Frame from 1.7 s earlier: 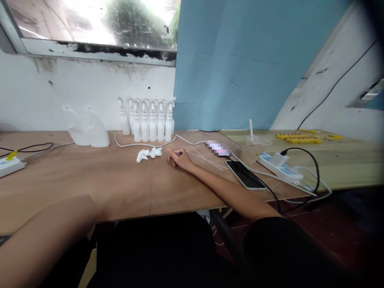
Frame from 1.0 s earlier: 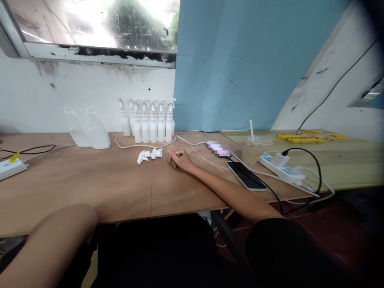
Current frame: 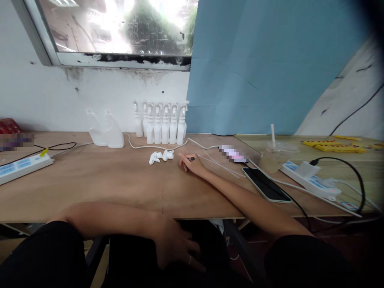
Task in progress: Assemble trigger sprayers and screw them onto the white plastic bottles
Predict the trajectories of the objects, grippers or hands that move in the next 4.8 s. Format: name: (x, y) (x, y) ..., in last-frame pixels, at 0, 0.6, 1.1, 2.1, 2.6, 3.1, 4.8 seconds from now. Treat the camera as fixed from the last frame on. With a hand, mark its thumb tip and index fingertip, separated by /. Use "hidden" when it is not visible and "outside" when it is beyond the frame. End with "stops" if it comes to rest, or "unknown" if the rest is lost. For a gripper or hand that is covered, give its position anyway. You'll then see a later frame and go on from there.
small screwdriver with dark cap: (190, 158) (189, 159) (188, 160) (188, 161) (194, 152) (206, 149) hidden
white plastic bottle: (150, 134) (150, 134) (150, 134) (148, 133) (163, 141) (166, 149) (99, 119)
white trigger sprayer head: (150, 110) (150, 110) (150, 110) (149, 109) (189, 138) (200, 143) (217, 130)
left hand: (166, 267)/(206, 271) (184, 240)/(180, 243) (188, 193)/(194, 198) (151, 131)/(143, 126) (152, 147)/(155, 136) (159, 148)/(155, 144) (92, 120)/(94, 115)
right hand: (179, 154)/(181, 166) (178, 155)/(181, 167) (178, 156)/(181, 168) (179, 155)/(181, 166) (182, 150)/(185, 148) (191, 142)/(195, 144) (212, 131)/(211, 132)

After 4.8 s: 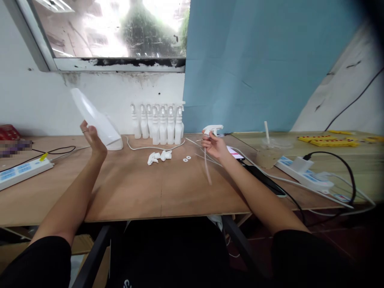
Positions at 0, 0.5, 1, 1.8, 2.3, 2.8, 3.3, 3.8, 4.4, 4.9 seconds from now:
small screwdriver with dark cap: hidden (219, 132) (211, 139) (198, 151) (180, 170) (187, 160) (181, 171) (186, 159) (179, 174) (192, 157)
white plastic bottle: (97, 122) (78, 139) (90, 138) (93, 136) (93, 139) stops
white trigger sprayer head: (212, 130) (207, 131) (200, 135) (189, 142) (166, 159) (161, 160) (163, 162) (163, 164) (160, 164) (162, 161)
thin translucent dip tube: (206, 164) (218, 157) (217, 159) (215, 163) (221, 167) (221, 167) (221, 167) (221, 167) (221, 167) hidden
left hand: (90, 123)/(92, 119) (91, 144)/(70, 141) (102, 146)/(82, 137) (99, 135)/(92, 133) (171, 157)/(170, 157) (163, 150)/(162, 158) (166, 154)/(163, 161) (168, 156)/(165, 163) (165, 154)/(165, 161) (167, 159)/(164, 156)

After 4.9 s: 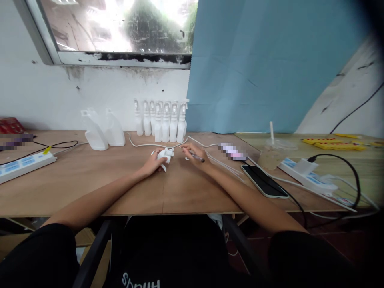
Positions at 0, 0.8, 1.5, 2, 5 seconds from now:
small screwdriver with dark cap: (194, 155) (204, 147) (203, 146) (199, 143) (225, 134)
white plastic bottle: (158, 131) (158, 131) (153, 128) (160, 160) (112, 132)
white trigger sprayer head: (158, 107) (158, 107) (150, 102) (179, 119) (212, 129)
left hand: (169, 157)/(166, 153) (163, 135)/(161, 127) (157, 108)/(151, 97) (179, 127)/(173, 111) (124, 141)/(103, 133)
right hand: (184, 150)/(182, 151) (194, 141)/(196, 149) (194, 141)/(193, 145) (186, 141)/(180, 139) (213, 131)/(215, 135)

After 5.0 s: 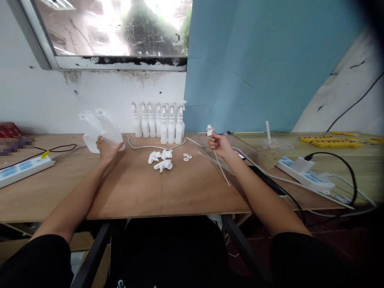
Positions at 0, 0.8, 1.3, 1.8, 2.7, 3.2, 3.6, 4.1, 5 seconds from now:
small screwdriver with dark cap: (223, 134) (219, 134) (210, 141) (201, 148) (189, 160) (181, 169) (180, 170) (183, 164) (176, 177)
white trigger sprayer head: (210, 130) (208, 134) (203, 135) (194, 134) (157, 155) (158, 156) (158, 157) (158, 160) (156, 163)
thin translucent dip tube: (221, 166) (224, 169) (217, 159) (219, 172) stops
left hand: (123, 144)/(102, 136) (121, 147)/(100, 139) (144, 148)/(141, 143) (173, 176)/(173, 177) (156, 150)/(161, 159) (162, 153)/(159, 161) (163, 154)/(160, 164) (165, 159)/(160, 164) (160, 155)/(155, 165)
right hand: (210, 132)/(213, 136) (208, 134)/(210, 139) (202, 140)/(202, 142) (195, 142)/(194, 138) (181, 152)/(177, 159) (170, 166)/(168, 167) (169, 167)/(169, 170) (170, 163)/(173, 167) (165, 173)/(161, 174)

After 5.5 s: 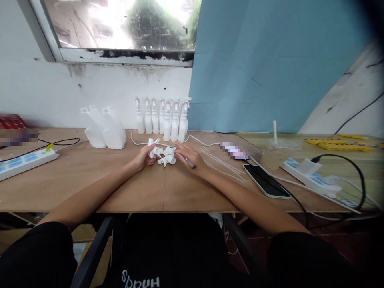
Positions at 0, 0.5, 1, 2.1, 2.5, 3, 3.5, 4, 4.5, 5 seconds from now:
small screwdriver with dark cap: (188, 161) (204, 145) (207, 141) (204, 144) (209, 139) (210, 139) (213, 139) (206, 141) (201, 139) (234, 130)
white plastic bottle: (167, 130) (167, 130) (167, 130) (165, 127) (164, 149) (173, 169) (168, 161) (164, 167) (164, 185) hidden
white trigger sprayer head: (153, 147) (145, 151) (146, 155) stops
white trigger sprayer head: (168, 106) (168, 106) (168, 106) (163, 100) (176, 100) (200, 130) (204, 131) (201, 131) (222, 124) (218, 119)
thin translucent dip tube: hidden hidden hidden hidden hidden hidden hidden hidden (208, 143) (222, 165)
left hand: (156, 143)/(157, 152) (149, 148)/(143, 155) (149, 145)/(144, 149) (165, 107)/(160, 92) (173, 106)/(166, 93) (193, 148)/(187, 127) (180, 155)/(184, 151) (171, 147)/(184, 153) (169, 157)/(190, 173) unknown
right hand: (178, 155)/(173, 155) (194, 140)/(193, 148) (200, 142)/(208, 154) (199, 141)/(204, 150) (199, 133)/(193, 140) (194, 135)/(193, 140) (197, 134)/(197, 140) (197, 138)/(195, 139) (219, 134)/(206, 131) (221, 118)/(216, 123)

